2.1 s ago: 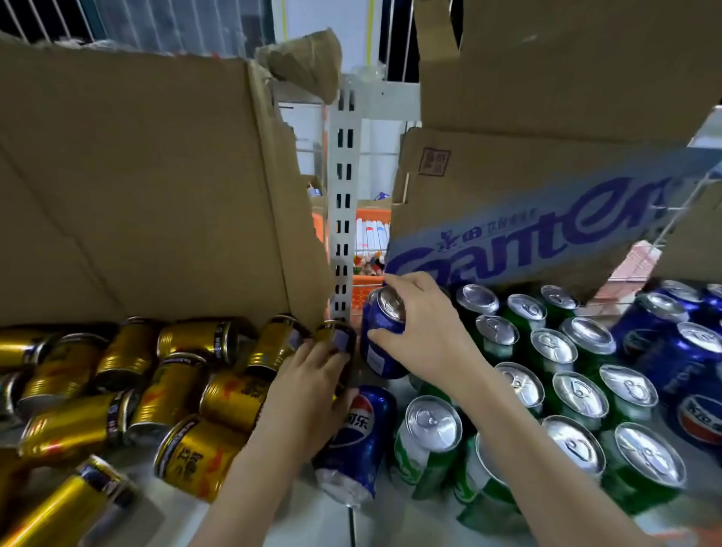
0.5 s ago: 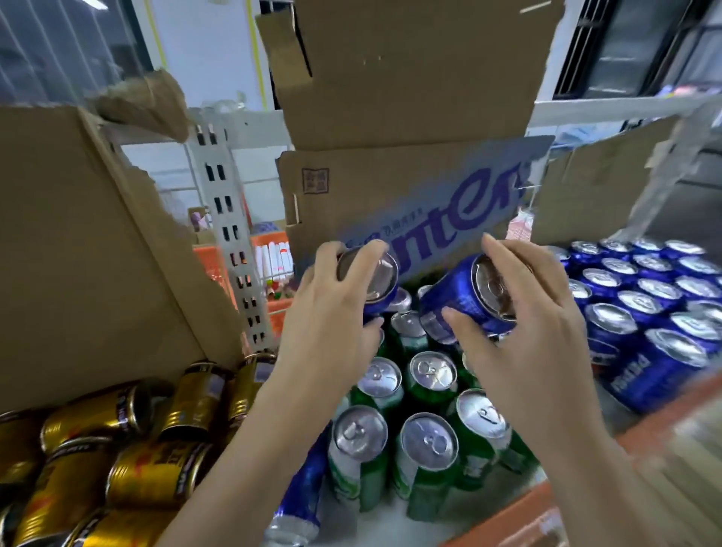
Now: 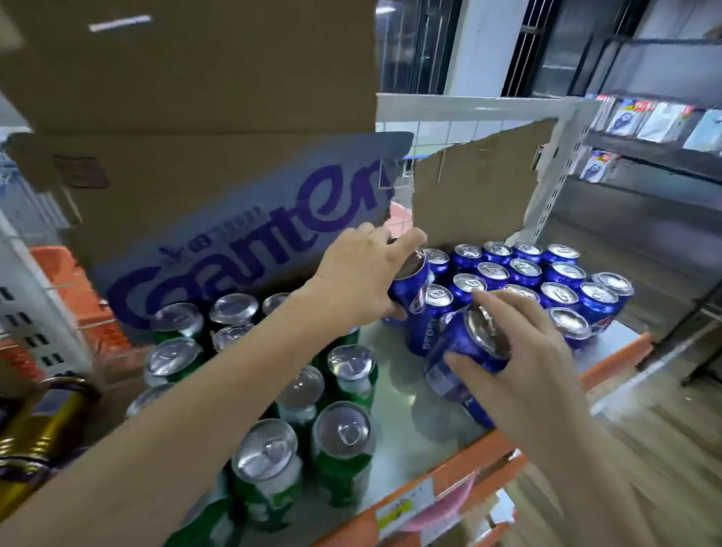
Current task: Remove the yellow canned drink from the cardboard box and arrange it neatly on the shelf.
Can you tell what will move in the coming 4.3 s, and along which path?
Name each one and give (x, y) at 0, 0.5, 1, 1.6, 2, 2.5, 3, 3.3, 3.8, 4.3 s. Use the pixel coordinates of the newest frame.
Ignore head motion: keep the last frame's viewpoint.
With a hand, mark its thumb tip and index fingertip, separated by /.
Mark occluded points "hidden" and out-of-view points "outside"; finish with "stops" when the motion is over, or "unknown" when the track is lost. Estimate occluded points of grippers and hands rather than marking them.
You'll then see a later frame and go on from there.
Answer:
blue Pepsi can: (466, 352) (420, 330) (385, 317) (390, 312) stops
blue Pepsi can: (407, 282) (379, 306) (374, 282) stops
left hand: (408, 309)/(416, 236) (382, 305)/(389, 267) (351, 300)/(325, 272) (124, 533)/(66, 511) outside unknown
right hand: (450, 364)/(463, 292) (411, 332)/(405, 284) (377, 310)/(385, 278) (264, 392)/(275, 341) outside outside outside outside unknown

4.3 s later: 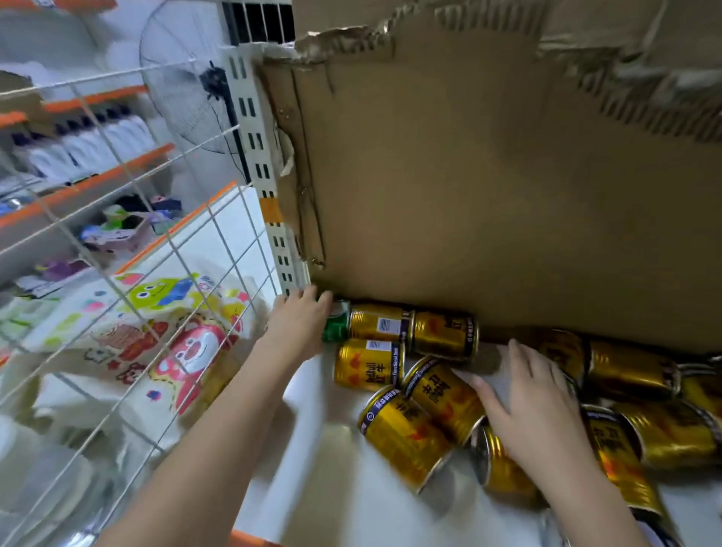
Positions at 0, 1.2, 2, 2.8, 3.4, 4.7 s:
green Sprite can: (331, 321) outside outside outside outside outside
left hand: (320, 331)/(327, 284) outside outside outside outside unknown
right hand: (475, 373)/(510, 332) outside outside outside outside unknown

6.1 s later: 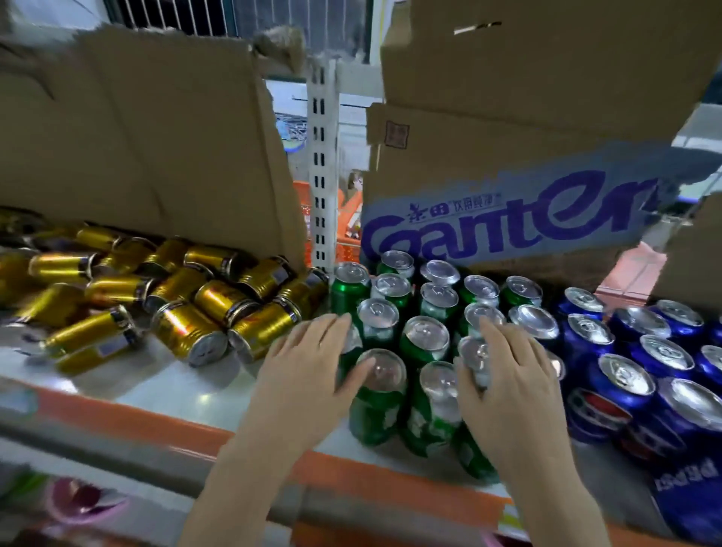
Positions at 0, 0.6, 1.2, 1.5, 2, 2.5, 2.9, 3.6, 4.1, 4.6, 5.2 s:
gold Red Bull can: (213, 262) (213, 262) (213, 262) (219, 264) (216, 274) (224, 245) (217, 252) stops
gold Red Bull can: (265, 277) (265, 277) (265, 277) (258, 273) (268, 273) (254, 260) (241, 255) stops
gold Red Bull can: (177, 288) (177, 288) (177, 288) (177, 288) (177, 288) (177, 288) (177, 288) (162, 287) (182, 263) stops
gold Red Bull can: (303, 291) (303, 291) (303, 291) (303, 291) (303, 291) (303, 291) (295, 278) (270, 290) (277, 273) (277, 266) (277, 266)
gold Red Bull can: (226, 303) (226, 303) (226, 303) (226, 303) (226, 303) (226, 303) (226, 303) (226, 303) (226, 303) (220, 318) (223, 302)
gold Red Bull can: (264, 328) (264, 328) (264, 328) (264, 328) (264, 328) (264, 328) (264, 328) (264, 328) (264, 328) (258, 354) (247, 342)
left hand: (370, 360)/(347, 331) (46, 363)/(32, 321) (154, 275)/(155, 249) (205, 263)/(211, 238) (215, 279)/(229, 249) (225, 239)/(212, 230) (212, 261)/(199, 242) (179, 276)/(159, 255) (189, 269)/(177, 234) (211, 325)/(237, 288) (220, 310)/(236, 272)
right hand: (459, 371)/(482, 328) (168, 360)/(196, 336) (234, 316)/(258, 294) (231, 265)/(256, 249) (239, 268)/(279, 251) (240, 268)/(273, 231) (271, 275)/(293, 253) (244, 292)/(276, 269) (257, 277)/(294, 263) (246, 334)/(282, 316) (231, 336)/(264, 310)

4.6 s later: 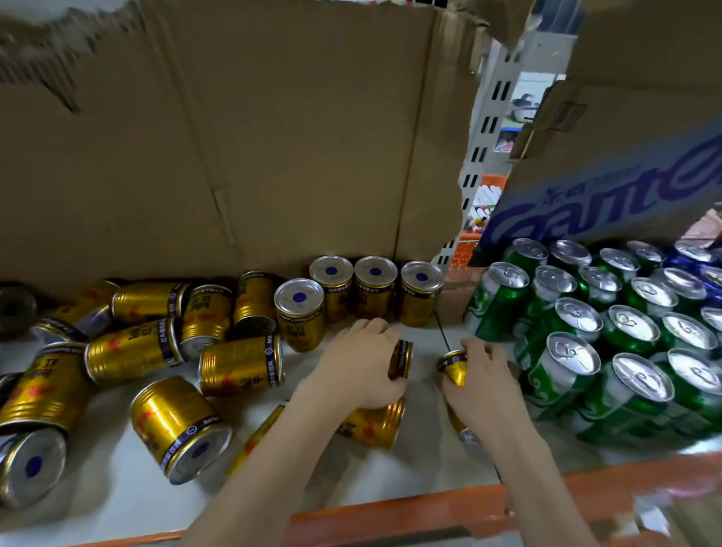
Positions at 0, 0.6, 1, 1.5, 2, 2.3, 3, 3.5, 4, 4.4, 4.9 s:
gold Red Bull can: (386, 359) (385, 341) (375, 321) (373, 313) stops
gold Red Bull can: (460, 389) (456, 383) (430, 328) (435, 322) stops
gold Red Bull can: (259, 438) (259, 438) (259, 438) (298, 430) (277, 440) (292, 441) (390, 370) (402, 367) stops
gold Red Bull can: (370, 422) (370, 422) (370, 422) (366, 367) (364, 375) (380, 396) (454, 386) (462, 387) stops
gold Red Bull can: (180, 429) (180, 429) (180, 429) (180, 429) (180, 429) (180, 429) (180, 429) (180, 429) (186, 422) (210, 392) (279, 367)
gold Red Bull can: (240, 364) (240, 364) (240, 364) (240, 364) (240, 364) (240, 364) (240, 364) (240, 364) (223, 367) (270, 371) (304, 366)
left hand: (409, 374)/(401, 320) (416, 354)/(398, 303) (398, 322)/(361, 276) (343, 423)/(306, 360) (311, 461)/(270, 391) (319, 453)/(278, 384) (412, 405)/(371, 353) (210, 412)/(182, 386) (195, 387)/(176, 375) (228, 405)/(201, 324) (299, 391)/(263, 314)
right hand: (439, 371)/(462, 339) (436, 380)/(459, 340) (416, 332)/(441, 293) (341, 391)/(360, 347) (344, 413)/(364, 351) (365, 434)/(374, 371) (431, 411)/(482, 350) (293, 418)/(304, 362) (227, 385)/(212, 321) (264, 388)/(296, 324) (299, 365)/(317, 303)

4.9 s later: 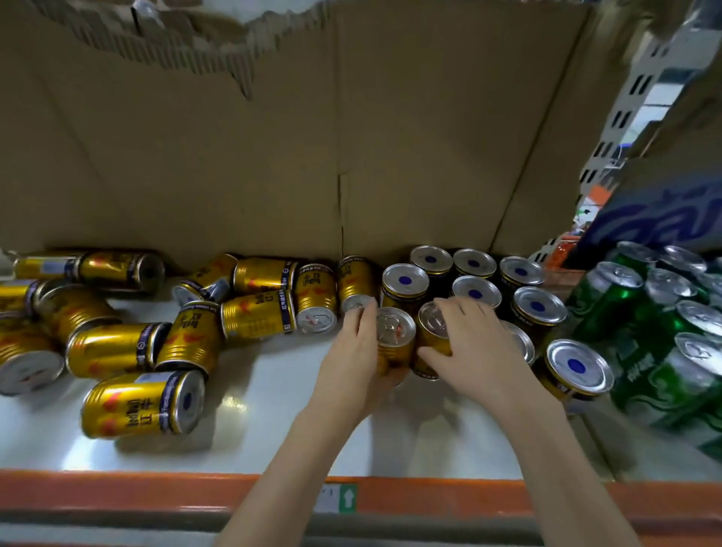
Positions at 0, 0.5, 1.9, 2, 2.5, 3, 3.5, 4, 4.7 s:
gold Red Bull can: (434, 336) (421, 329) stops
gold Red Bull can: (316, 297) (316, 297) (317, 277) (318, 275) (315, 267) stops
gold Red Bull can: (357, 283) (353, 288) (370, 275) (368, 275) (373, 264) stops
gold Red Bull can: (191, 337) (191, 337) (191, 337) (191, 337) (204, 335) (204, 342) (309, 307) (300, 311) (300, 311)
gold Red Bull can: (257, 315) (257, 315) (257, 315) (257, 315) (252, 314) (268, 330) (347, 299) (359, 297) (359, 297)
gold Red Bull can: (264, 275) (264, 275) (264, 275) (264, 275) (264, 275) (264, 275) (264, 275) (264, 275) (244, 285)
left hand: (412, 365)/(378, 292) (286, 336)/(265, 285) (321, 285)/(321, 246) (325, 282)/(323, 240) (227, 315)/(197, 283) (228, 335)/(204, 294) (322, 331)/(302, 262) (236, 294)/(222, 251) (203, 298)/(190, 247)
right hand: (416, 339)/(431, 284) (342, 307)/(336, 263) (359, 256)/(363, 236) (358, 256)/(362, 234) (266, 337)/(252, 277) (270, 353)/(278, 303) (339, 313)/(347, 263) (271, 274)/(274, 245) (243, 295)/(234, 254)

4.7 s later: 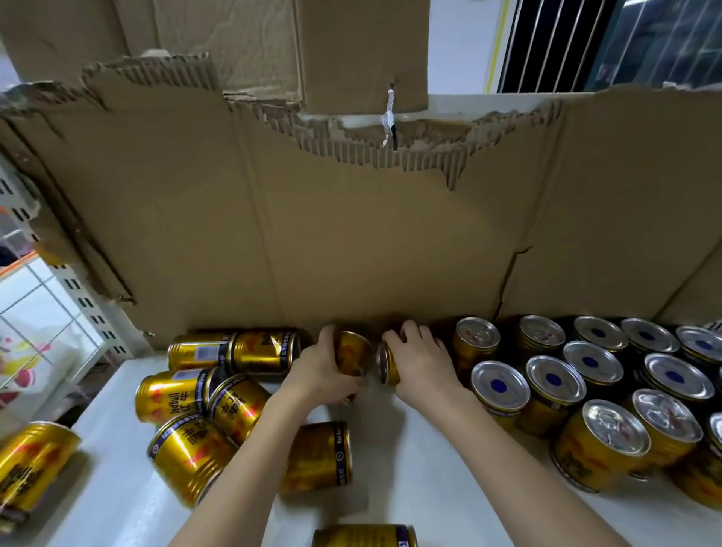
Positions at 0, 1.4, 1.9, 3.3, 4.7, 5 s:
gold Red Bull can: (350, 356) (543, 438) (553, 435) stops
gold Red Bull can: (395, 362) (643, 484) (659, 485) (659, 485) hidden hidden
gold Red Bull can: (312, 456) (312, 456) (312, 456) (401, 486) (508, 463) (508, 463)
gold Red Bull can: (363, 537) (363, 537) (363, 537) (485, 510) (598, 511) (598, 511)
gold Red Bull can: (194, 457) (194, 457) (194, 457) (194, 457) (223, 455) (227, 458)
left hand: (366, 382)/(336, 323) (570, 499)/(516, 403) (499, 482)/(450, 408) (420, 525)/(385, 425) (238, 479)/(225, 453) (205, 522)/(226, 439)
right hand: (401, 375)/(385, 330) (643, 502)/(689, 434) (550, 512)/(559, 461) outside/(496, 463) (281, 463)/(280, 396) (256, 452)/(255, 379)

